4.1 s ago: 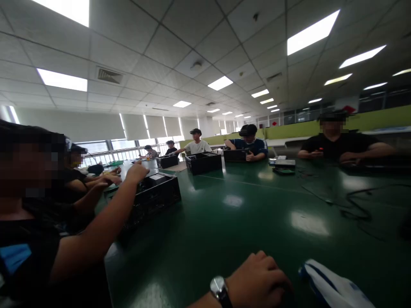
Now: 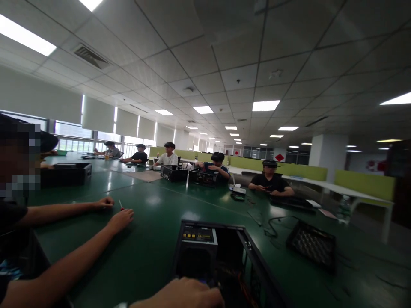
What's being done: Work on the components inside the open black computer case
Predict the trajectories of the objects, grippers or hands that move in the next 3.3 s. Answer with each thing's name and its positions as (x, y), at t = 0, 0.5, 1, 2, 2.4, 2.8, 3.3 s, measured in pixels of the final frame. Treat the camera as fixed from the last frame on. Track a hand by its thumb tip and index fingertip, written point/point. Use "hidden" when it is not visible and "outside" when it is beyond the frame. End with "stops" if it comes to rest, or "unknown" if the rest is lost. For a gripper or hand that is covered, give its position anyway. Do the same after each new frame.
open black computer case: (218, 267) (147, 205) (139, 205) stops
left hand: outside (131, 222)/(142, 215) (211, 284)/(219, 269) (219, 277)/(221, 264) (219, 277)/(223, 261) (215, 272)/(221, 261) (209, 262)/(215, 256)

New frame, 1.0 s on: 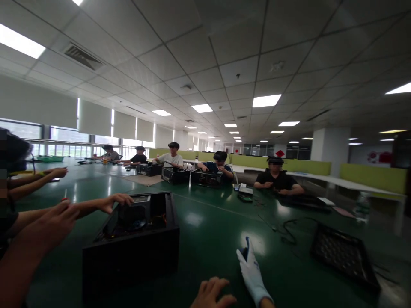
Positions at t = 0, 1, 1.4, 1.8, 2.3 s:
left hand: outside/(237, 293) (238, 305)/(239, 286) (238, 306)/(240, 283) (233, 299)/(239, 284) (224, 286)/(231, 278)
right hand: (240, 250)/(247, 241) (275, 254)/(278, 250) (276, 253)/(278, 251) (277, 254)/(278, 249) (279, 253)/(282, 249)

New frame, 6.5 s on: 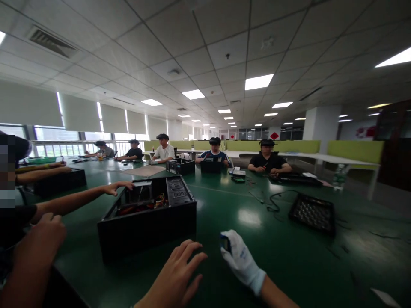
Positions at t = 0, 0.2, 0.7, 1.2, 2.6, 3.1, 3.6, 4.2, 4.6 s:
open black computer case: (211, 167) (211, 167) (222, 184) (228, 205) (237, 240) (234, 241) (178, 204) (159, 207) (159, 207)
left hand: (195, 276)/(208, 257) (216, 297)/(225, 276) (228, 193)/(225, 184) (231, 205)/(223, 210) (219, 256)/(231, 231) (228, 296)/(227, 295) (184, 222)/(182, 218) (234, 261)/(239, 242) (232, 266)/(237, 253)
right hand: (227, 251)/(222, 235) (294, 282)/(284, 266) unknown

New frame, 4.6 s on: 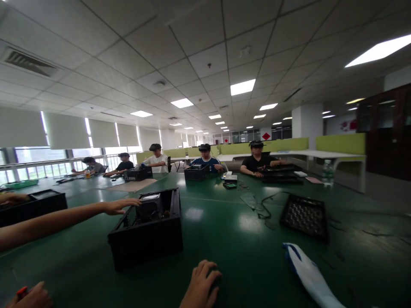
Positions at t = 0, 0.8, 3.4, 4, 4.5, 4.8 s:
open black computer case: (197, 173) (221, 207) hidden hidden (189, 286) (155, 227)
left hand: (216, 293)/(222, 275) (225, 205)/(220, 199) outside outside outside (127, 250)/(137, 234)

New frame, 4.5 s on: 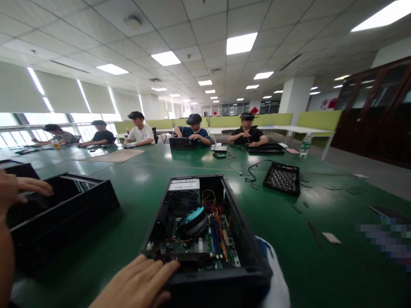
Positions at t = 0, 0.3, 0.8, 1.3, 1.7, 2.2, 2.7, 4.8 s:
open black computer case: (202, 235) (155, 187) (157, 183) stops
open black computer case: (182, 143) (182, 143) (182, 143) (182, 143) (182, 143) (200, 176) (217, 247) (185, 231)
left hand: (164, 290)/(178, 264) (123, 212)/(131, 198) (185, 257)/(192, 240) (185, 243)/(191, 236) (196, 233)/(202, 222) (207, 181)/(201, 178) (219, 274)/(204, 269) (157, 268)/(174, 241)
right hand: (260, 248)/(253, 235) (183, 200)/(182, 199) (245, 203)/(244, 201) (278, 207)/(276, 203) (282, 204)/(278, 201) (282, 203)/(278, 200) (298, 216)/(292, 209) (242, 221)/(239, 211)

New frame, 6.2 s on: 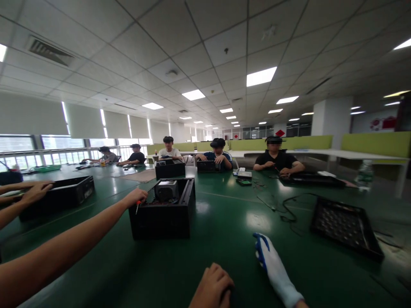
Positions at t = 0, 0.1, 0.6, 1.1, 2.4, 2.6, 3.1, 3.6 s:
open black computer case: (207, 166) (207, 166) (207, 166) (207, 166) (207, 166) (207, 166) (203, 197) (206, 202)
left hand: (225, 296)/(234, 289) (225, 296)/(234, 289) (219, 289)/(229, 282) (219, 290)/(229, 282) (223, 288)/(229, 283) (220, 284)/(226, 278) (206, 196)/(202, 190) (213, 202)/(208, 201)
right hand: (262, 236)/(258, 235) (262, 237)/(258, 236) (260, 239)/(255, 235) (255, 243)/(249, 237) (250, 252)/(244, 246) (256, 281)/(249, 267) outside (268, 300)/(258, 296)

